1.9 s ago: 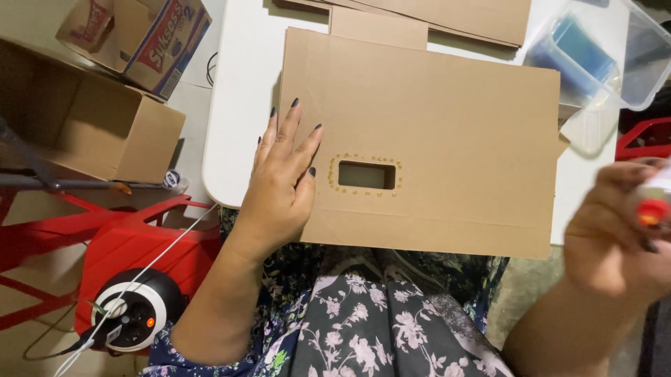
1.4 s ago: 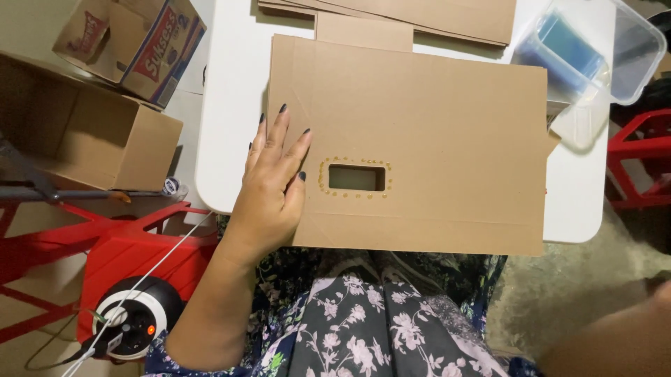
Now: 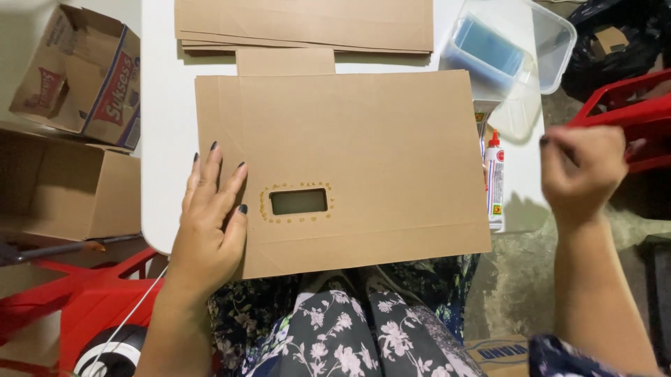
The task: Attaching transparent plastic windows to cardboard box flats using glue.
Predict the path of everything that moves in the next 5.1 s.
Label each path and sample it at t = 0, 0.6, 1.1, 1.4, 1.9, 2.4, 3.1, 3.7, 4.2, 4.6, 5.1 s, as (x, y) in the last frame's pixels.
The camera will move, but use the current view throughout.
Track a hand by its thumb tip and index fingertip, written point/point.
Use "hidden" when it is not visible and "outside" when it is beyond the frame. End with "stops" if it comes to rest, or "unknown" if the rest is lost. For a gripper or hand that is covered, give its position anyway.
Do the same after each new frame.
clear plastic window sheet: hidden (494, 55) (523, 50) (539, 69) (528, 82) (526, 95) (571, 92) (359, 218) (320, 199) (297, 204) (293, 203)
left hand: (235, 211)/(246, 168) (256, 202)/(267, 164) (278, 196)/(291, 159) (265, 200)/(274, 158) (250, 203)/(258, 162) (245, 202)/(252, 161) (247, 200)/(251, 159) (342, 210)/(349, 194) (289, 192)/(294, 178) (266, 198)/(266, 191) (267, 196)/(267, 189)
right hand: (562, 139)/(550, 135) (499, 44)/(509, 47) (533, 36)/(524, 32) (551, 56)/(549, 51) (552, 71)/(537, 69) (536, 83)/(534, 88) (581, 74)/(580, 68) (379, 223)/(361, 204) (356, 190)/(354, 174) (330, 192)/(322, 184) (326, 194)/(319, 190)

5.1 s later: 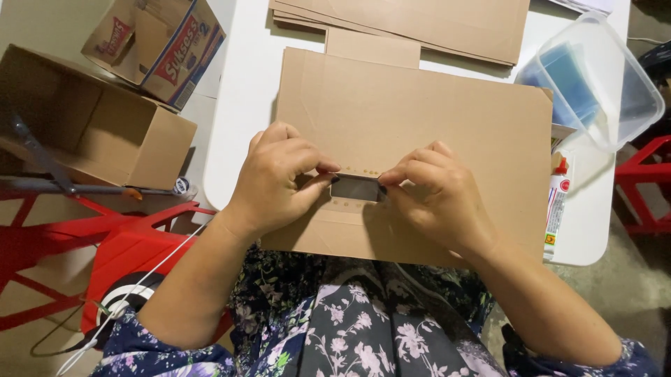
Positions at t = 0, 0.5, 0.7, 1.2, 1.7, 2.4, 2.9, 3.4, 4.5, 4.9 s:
left hand: (330, 177)/(333, 169) (329, 170)/(330, 166) (331, 168)/(330, 164) (310, 173)/(321, 166) (327, 189)/(330, 176) stops
right hand: (389, 185)/(384, 181) (385, 180)/(381, 175) (386, 178)/(385, 173) (385, 178)/(384, 171) (409, 176)/(401, 164) (375, 255)/(384, 209) (377, 253)/(387, 209) (369, 254)/(376, 209) (338, 262)/(342, 207) (356, 253)/(361, 212)

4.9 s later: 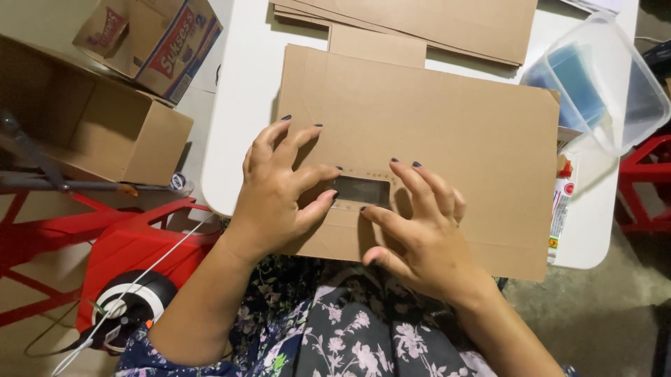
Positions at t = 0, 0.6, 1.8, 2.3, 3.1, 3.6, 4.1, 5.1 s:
left hand: (331, 192)/(334, 177) (333, 192)/(335, 178) (375, 272)/(362, 215) (364, 269)/(362, 215) (369, 219)/(338, 176) (351, 193)/(340, 179) (359, 176)/(337, 177) (399, 191)/(380, 161)
right hand: (363, 259)/(368, 215) (375, 260)/(372, 215) (381, 266)/(390, 212) (380, 244)/(392, 190) (378, 236)/(393, 182) (383, 224)/(391, 179) (379, 230)/(384, 183) (388, 261)/(393, 220)

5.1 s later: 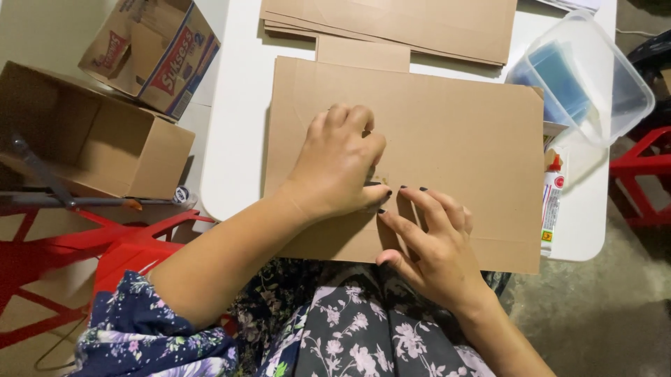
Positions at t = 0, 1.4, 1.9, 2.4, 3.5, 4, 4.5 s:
clear plastic window sheet: hidden (363, 196) (362, 196) (377, 192) (353, 191) stops
left hand: (388, 189)/(369, 161) (379, 172)/(364, 168) (379, 172)/(362, 168) (370, 183)/(370, 176) (336, 241)/(320, 213) (309, 202)/(321, 178) (324, 191)/(324, 160)
right hand: (380, 257)/(383, 218) (374, 246)/(388, 193) (378, 238)/(386, 194) (381, 250)/(385, 212) stops

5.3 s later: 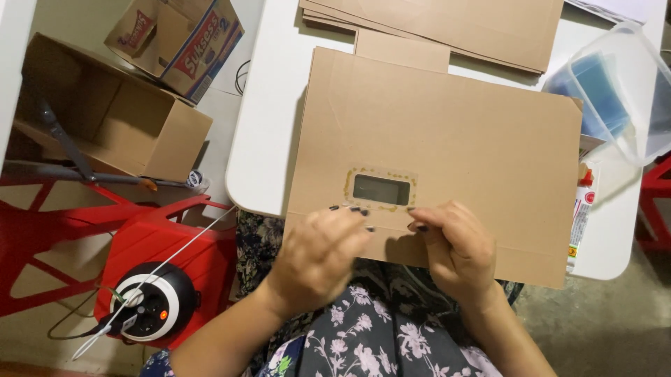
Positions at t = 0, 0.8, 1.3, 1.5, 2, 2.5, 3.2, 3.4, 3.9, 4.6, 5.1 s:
left hand: (346, 246)/(364, 233) (368, 251)/(385, 217) (225, 188)/(232, 185) (360, 254)/(347, 201) (377, 284)/(366, 210) (348, 234)/(362, 211) (346, 228)/(363, 211) (347, 233)/(362, 210) (378, 260)/(389, 250) (393, 277)/(396, 216) (392, 270)/(397, 214)
right hand: (428, 221)/(413, 214) (400, 259)/(413, 212) (386, 265)/(400, 215) (391, 262)/(401, 214) (389, 261)/(400, 214) (388, 264)/(398, 212) (379, 266)/(387, 214) (387, 261)/(395, 216) (440, 223)/(428, 215) (430, 227)/(413, 208) (430, 214)/(414, 190)

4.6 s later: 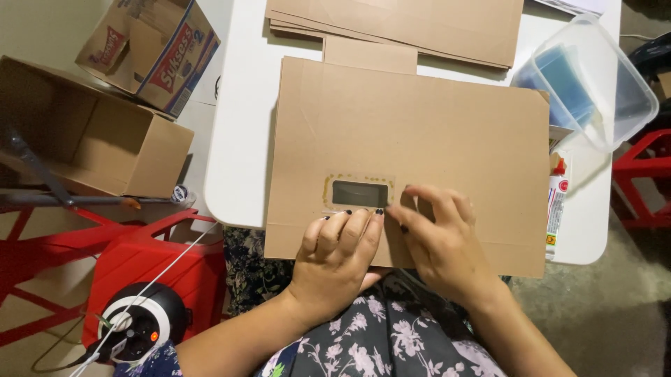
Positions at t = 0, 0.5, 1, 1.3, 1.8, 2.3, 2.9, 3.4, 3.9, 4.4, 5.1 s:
left hand: (380, 279)/(377, 219) (378, 272)/(377, 217) (357, 214)/(337, 212) (341, 176)/(318, 173) (339, 175)/(317, 175) (346, 178)/(318, 175) (329, 167)/(307, 168) (323, 167)/(312, 153) (308, 159)/(314, 147) (330, 157)/(316, 136) (331, 167)/(351, 130)
right hand: (411, 228)/(392, 210) (410, 215)/(393, 192) (411, 200)/(401, 191) (366, 216)/(364, 180) (359, 224)/(360, 181) (376, 225)/(381, 184) stops

